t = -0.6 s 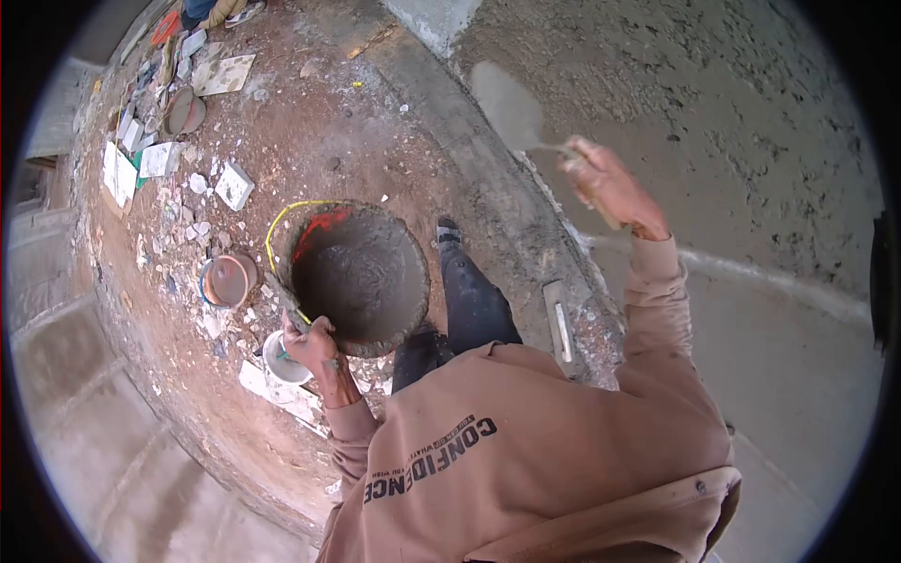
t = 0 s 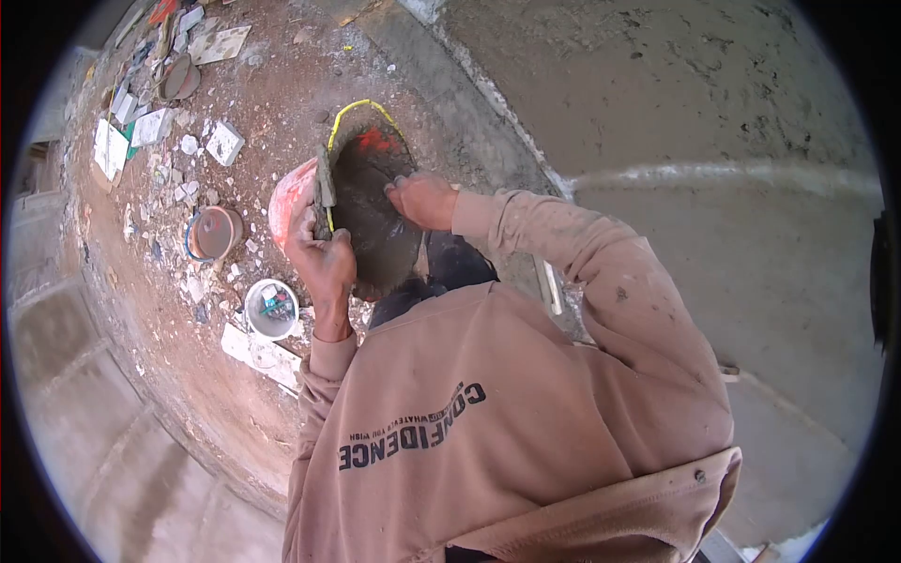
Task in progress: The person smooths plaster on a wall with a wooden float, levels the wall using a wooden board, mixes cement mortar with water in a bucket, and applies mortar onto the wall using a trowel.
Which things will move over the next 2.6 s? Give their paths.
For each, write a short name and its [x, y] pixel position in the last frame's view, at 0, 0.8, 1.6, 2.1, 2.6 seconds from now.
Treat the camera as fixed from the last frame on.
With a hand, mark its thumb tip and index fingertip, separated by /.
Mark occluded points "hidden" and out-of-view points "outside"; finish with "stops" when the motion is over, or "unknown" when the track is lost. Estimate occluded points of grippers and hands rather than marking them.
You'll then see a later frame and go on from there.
red mortar bucket with yellow handle: [352, 204] [358, 148] [351, 217] [337, 233] [333, 162]
metal trowel: [374, 176] [395, 70] [364, 196] [363, 256] [348, 113]
left hand: [336, 236]/[324, 184] [325, 174]/[306, 156] [311, 248]/[292, 212] [319, 257]/[305, 213] [291, 198]/[275, 181]
right hand: [395, 205]/[396, 193] [444, 73]/[446, 72] [400, 214]/[396, 205] [391, 257]/[391, 238] [394, 125]/[400, 109]

